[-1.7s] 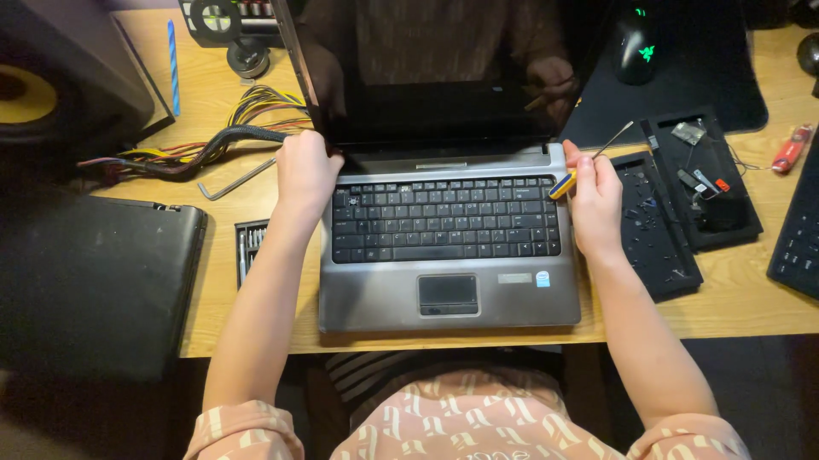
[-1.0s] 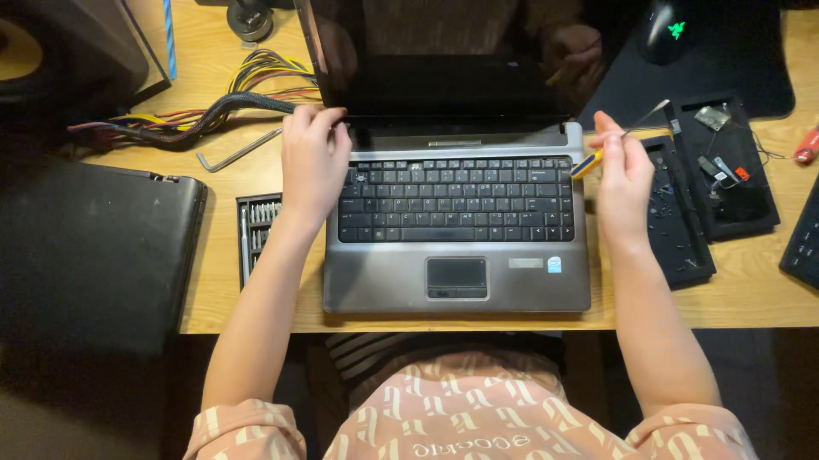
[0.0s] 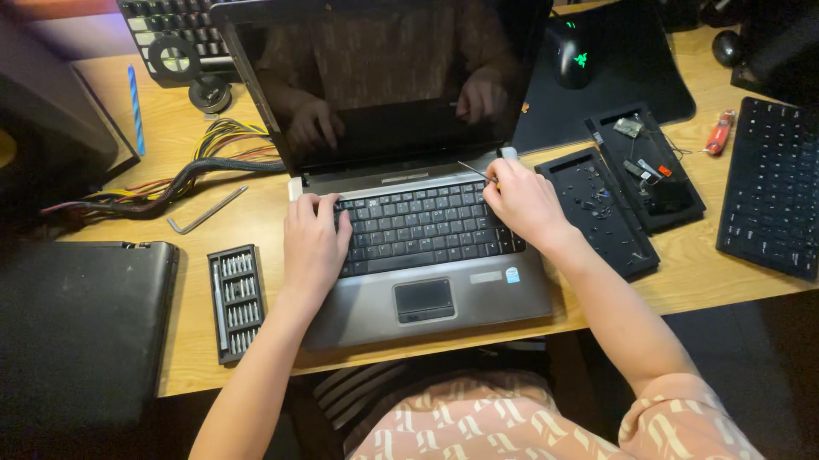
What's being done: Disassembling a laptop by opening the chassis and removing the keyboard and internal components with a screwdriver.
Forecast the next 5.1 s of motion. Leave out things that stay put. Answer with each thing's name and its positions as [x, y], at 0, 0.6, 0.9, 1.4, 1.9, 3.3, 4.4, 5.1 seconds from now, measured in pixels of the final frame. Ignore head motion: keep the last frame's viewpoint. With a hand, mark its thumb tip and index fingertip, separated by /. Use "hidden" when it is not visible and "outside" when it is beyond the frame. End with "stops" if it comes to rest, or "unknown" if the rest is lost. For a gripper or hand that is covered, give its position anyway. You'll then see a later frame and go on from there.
yellow and blue screwdriver: [489, 180] [500, 177] [501, 176] [516, 188] [519, 228] [522, 154] [491, 207] [454, 213]
black laptop keyboard: [422, 225] [422, 228] [420, 228] [413, 231] [416, 238] [398, 159] stops
left hand: [345, 215]/[336, 197] [339, 200]/[332, 196] [342, 206]/[336, 197] [320, 210]/[319, 203] [305, 253]/[293, 214] [334, 207]/[276, 143] [333, 205]/[274, 144] [333, 204]/[295, 152]
right hand: [490, 183]/[495, 178] [494, 179]/[501, 173] [494, 176]/[499, 174] [494, 188]/[497, 176] [517, 238]/[524, 202] [494, 154]/[507, 126] [482, 211]/[468, 205] [438, 219]/[427, 228]

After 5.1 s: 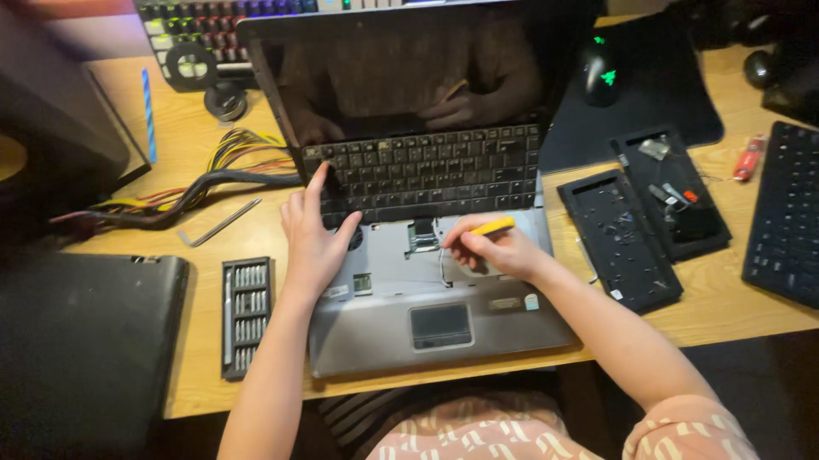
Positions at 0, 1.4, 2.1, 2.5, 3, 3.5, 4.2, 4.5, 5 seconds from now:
yellow and blue screwdriver: [480, 231] [484, 230] [475, 232] [469, 232] [466, 234] [441, 229] [452, 224] [463, 245] [462, 249]
right hand: [463, 237]/[451, 245] [467, 235]/[464, 239] [458, 238]/[454, 241] [451, 237]/[451, 244] [447, 240]/[448, 242] [420, 237]/[424, 241] [431, 233]/[430, 233] [448, 249]/[444, 247] [448, 251]/[439, 244]

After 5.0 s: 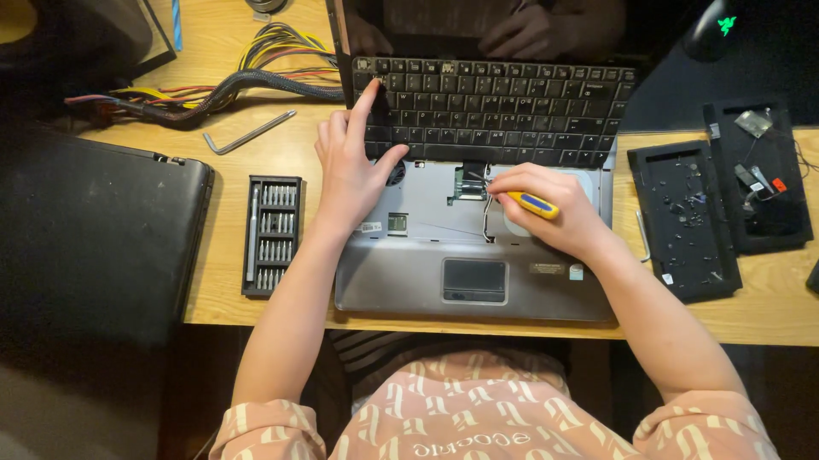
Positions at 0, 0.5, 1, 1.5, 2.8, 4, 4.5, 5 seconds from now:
yellow and blue screwdriver: [521, 199] [503, 218] [495, 198] [514, 189] [524, 230] stops
black laptop keyboard: [489, 112] [493, 111] [492, 109] [472, 136] [484, 193] [490, 195] stops
left hand: [404, 154]/[372, 83] [406, 152]/[375, 81] [406, 151]/[374, 79] [381, 125]/[361, 85] [478, 233]/[470, 224] [478, 236]/[477, 227] stops
right hand: [504, 199]/[497, 190] [503, 215]/[489, 205] [491, 195]/[488, 187] [490, 195]/[501, 184] [499, 233]/[501, 212] [494, 237]/[501, 221] stops

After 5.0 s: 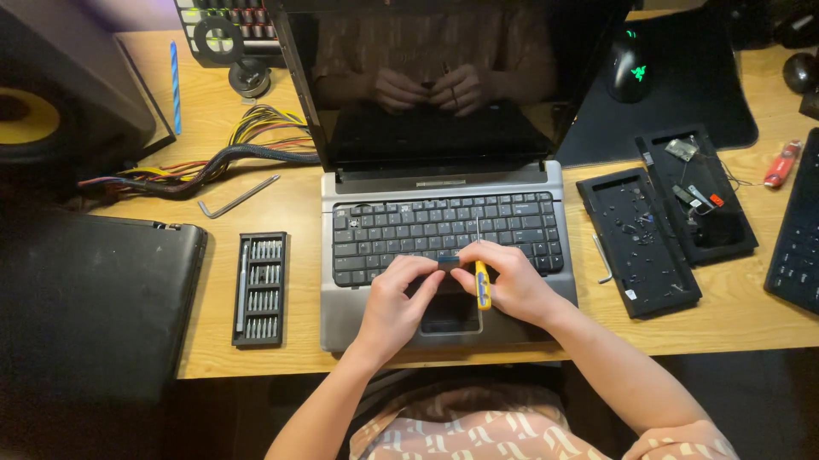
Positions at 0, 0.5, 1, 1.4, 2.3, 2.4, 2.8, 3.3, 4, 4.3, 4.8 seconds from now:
yellow and blue screwdriver: [481, 270] [480, 271] [481, 271] [481, 269] [482, 276] [480, 275] [483, 275] [483, 274] [579, 261] [594, 278] [653, 300]
black laptop keyboard: [447, 239] [447, 238] [446, 239] [446, 238] [447, 240] [446, 239] [445, 238] [445, 238] [443, 239] [450, 241] [479, 256]
left hand: [439, 278]/[434, 269] [440, 281]/[437, 273] [437, 280]/[435, 272] [436, 281]/[437, 262] [440, 276]/[437, 270] [442, 278]/[437, 273] [440, 279]/[435, 271] [443, 285]/[441, 277] [348, 264]/[330, 242] [353, 273]/[337, 248] [340, 287]/[362, 269]
right hand: [455, 278]/[461, 263] [457, 282]/[458, 266] [457, 283]/[458, 266] [457, 277]/[456, 261] [454, 282]/[454, 270] [454, 280]/[454, 270] [458, 280]/[459, 272] [456, 283]/[458, 272] [559, 254]/[558, 239] [575, 265]/[568, 249] [628, 281]/[621, 255]

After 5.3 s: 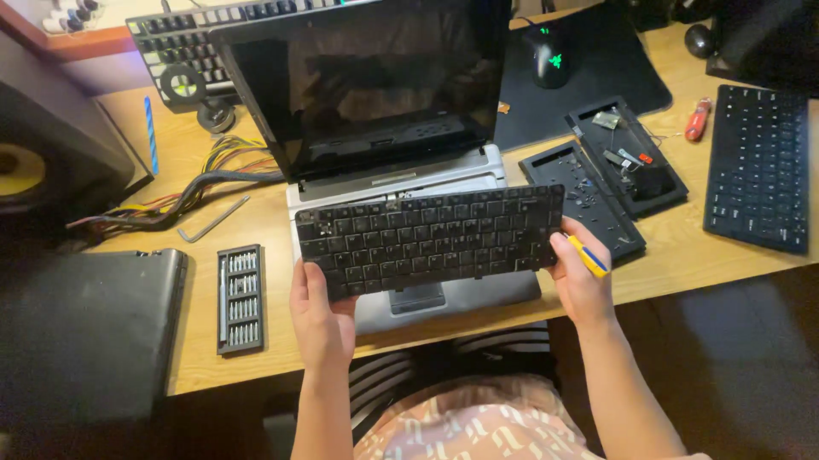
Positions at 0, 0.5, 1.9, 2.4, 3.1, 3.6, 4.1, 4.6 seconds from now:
yellow and blue screwdriver: [578, 247] [585, 260] outside hidden hidden [528, 181] [426, 172] [426, 188]
black laptop keyboard: [431, 240] [433, 236] [772, 179] [725, 173] stops
left hand: [310, 264]/[326, 253] [392, 257]/[403, 251] [464, 287]/[463, 252] [466, 289]/[464, 254] [463, 287]/[461, 252] [359, 187]/[360, 172] [368, 188]/[360, 162] [370, 188]/[361, 157]
right hand: [557, 238]/[545, 216] [556, 241]/[537, 239] outside [810, 275]/[782, 275] [758, 250]/[743, 258] [509, 178]/[500, 179] [414, 181]/[407, 179] [416, 196]/[410, 196]

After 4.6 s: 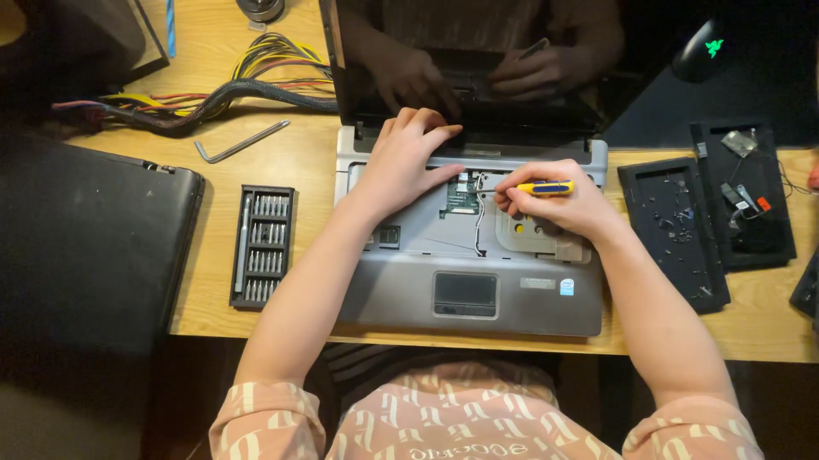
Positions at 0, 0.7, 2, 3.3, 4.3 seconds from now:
yellow and blue screwdriver: [527, 189] [527, 189] [526, 188] [529, 188] [512, 203]
right hand: [513, 197]/[503, 191] [511, 198]/[498, 193] [510, 199]/[497, 192] [510, 192]/[499, 192] [496, 212]/[484, 200]

